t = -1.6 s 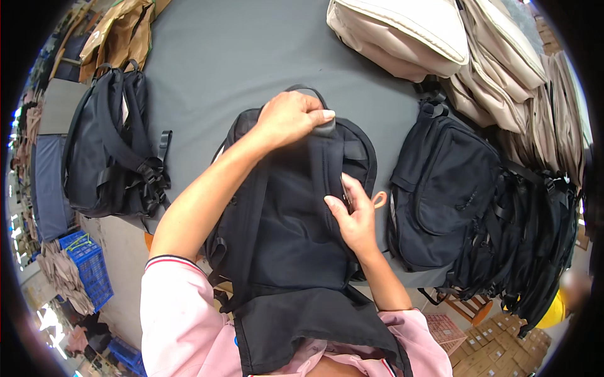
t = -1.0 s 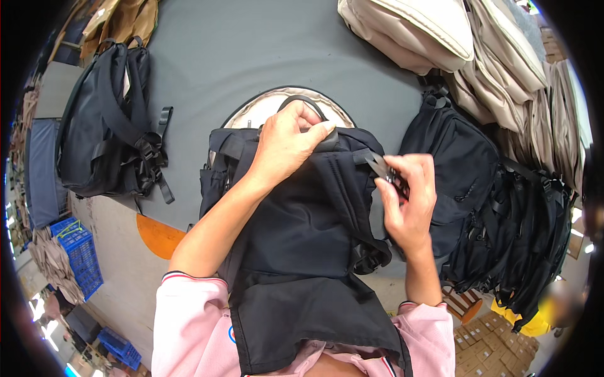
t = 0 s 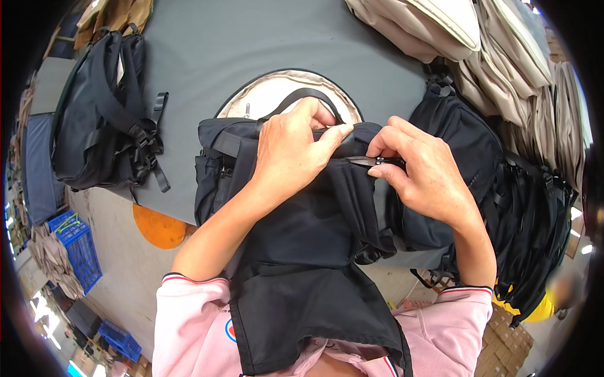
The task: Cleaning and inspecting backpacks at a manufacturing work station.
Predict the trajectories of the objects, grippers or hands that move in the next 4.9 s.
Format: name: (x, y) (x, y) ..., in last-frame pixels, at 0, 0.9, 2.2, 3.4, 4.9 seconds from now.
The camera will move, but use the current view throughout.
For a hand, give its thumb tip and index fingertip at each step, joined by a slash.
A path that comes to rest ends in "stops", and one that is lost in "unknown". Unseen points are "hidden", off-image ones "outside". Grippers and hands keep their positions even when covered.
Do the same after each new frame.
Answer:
black backpack with cream lining: (294, 198) (297, 192) (286, 178) stops
thread snips with orange cord: (375, 161) (375, 159) (286, 88) (304, 110) (307, 145)
left hand: (346, 127)/(324, 126) (337, 125)/(319, 124) (280, 134)/(285, 131) (289, 125)/(294, 114) (291, 112)/(289, 120)
right hand: (377, 168)/(383, 154) (372, 168)/(380, 149) (278, 95)/(282, 90) (305, 115)/(308, 104) (286, 148)/(302, 135)

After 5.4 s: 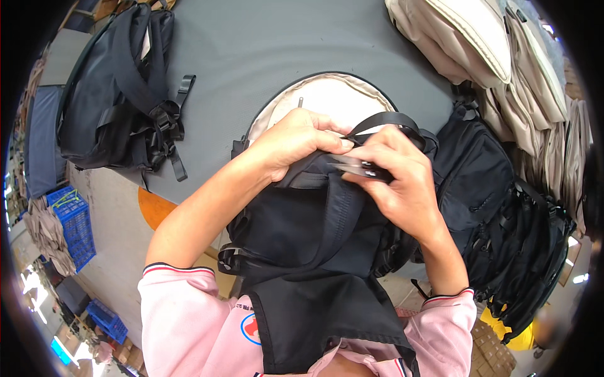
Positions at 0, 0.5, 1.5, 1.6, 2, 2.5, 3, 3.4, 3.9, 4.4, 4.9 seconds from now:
black backpack with cream lining: (321, 196) (328, 199) (327, 198) (327, 198) (329, 197) (329, 197) (335, 204) (328, 202) stops
thread snips with orange cord: (362, 170) (365, 167) (347, 164) (345, 165) (383, 156) (403, 163) (370, 172) (368, 188) (368, 182) (368, 184) (374, 183)
left hand: (346, 146)/(351, 137) (353, 153)/(358, 135) (343, 149)/(343, 133) (343, 151)/(343, 134) (348, 146)/(344, 128) (350, 143)/(341, 127) (340, 178)/(347, 138) (325, 184)/(341, 147) (316, 181)/(344, 148) stops
right hand: (352, 173)/(353, 151) (357, 174)/(362, 163) (350, 170)/(354, 155) (353, 173)/(354, 159) (367, 161)/(371, 148) (380, 152)/(383, 150) (344, 178)/(367, 147) (361, 196)/(371, 170) (366, 189)/(375, 175) (366, 190)/(374, 177) (372, 190)/(379, 177)

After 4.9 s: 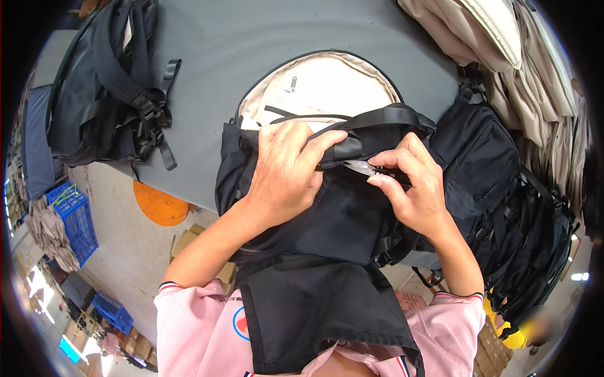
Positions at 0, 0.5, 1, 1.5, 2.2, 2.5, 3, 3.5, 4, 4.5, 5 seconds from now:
black backpack with cream lining: (323, 190) (324, 191) (325, 192) (324, 191) (326, 186) (328, 189) (331, 176) (333, 155) (332, 152) (327, 144) (332, 156)
thread snips with orange cord: (372, 170) (364, 169) (367, 172) (366, 171) (378, 164) (340, 170) (382, 168) (421, 206) (446, 107) (438, 125) (438, 205)
left hand: (309, 170)/(339, 133) (310, 173)/(340, 137) (310, 176)/(342, 139) (310, 174)/(341, 136) (314, 172)/(339, 131) (315, 169)/(338, 125) (329, 136)/(327, 121) (287, 199)/(289, 168) (308, 31)/(302, 38) (298, 35)/(295, 46) (281, 137)/(275, 132)
right hand: (370, 176)/(377, 162) (363, 177)/(372, 162) (364, 177)/(375, 167) (363, 179)/(373, 166) (369, 173)/(376, 154) (338, 164)/(339, 154) (360, 159)/(350, 165) (412, 210)/(420, 210) (431, 97)/(435, 113) (423, 116)/(423, 123) (434, 191)/(438, 177)

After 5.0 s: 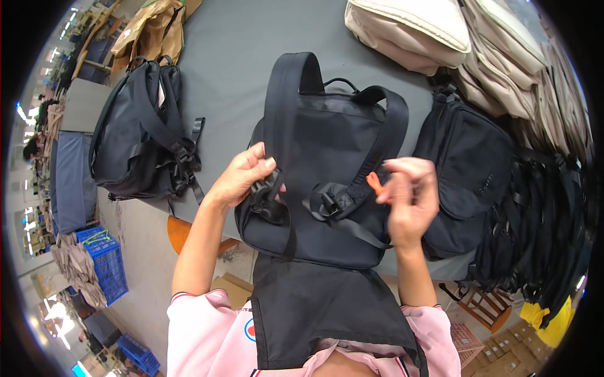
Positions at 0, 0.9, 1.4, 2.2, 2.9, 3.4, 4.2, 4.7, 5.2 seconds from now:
black backpack with cream lining: (319, 172) (298, 187) (299, 183) (308, 185) (304, 183) (300, 182) stops
thread snips with orange cord: (401, 184) (333, 215) (318, 228) (318, 230) (334, 237) (318, 201) (331, 234) (321, 236) (321, 235)
left hand: (277, 161)/(275, 160) (292, 245)/(286, 212) (292, 231)/(291, 209) (294, 236)/(294, 216) (247, 195)/(260, 201) (264, 245)/(280, 238) (281, 230)/(290, 219) (282, 237)/(288, 222) (284, 241)/(289, 221)
right hand: (395, 173)/(392, 160) (318, 205)/(316, 194) (313, 232)/(321, 222) (316, 232)/(323, 224) (313, 229)/(321, 213) (285, 205)/(300, 181) (323, 236)/(332, 222) (319, 243)/(320, 228) (318, 240)/(319, 227)

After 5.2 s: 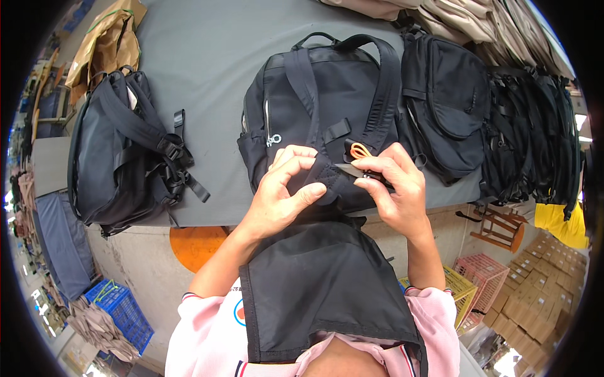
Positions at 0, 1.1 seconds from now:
thread snips with orange cord: (361, 172) (311, 182)
left hand: (325, 192)/(320, 172) (286, 85)/(294, 75)
right hand: (358, 181)/(357, 164) (316, 185)/(310, 161)

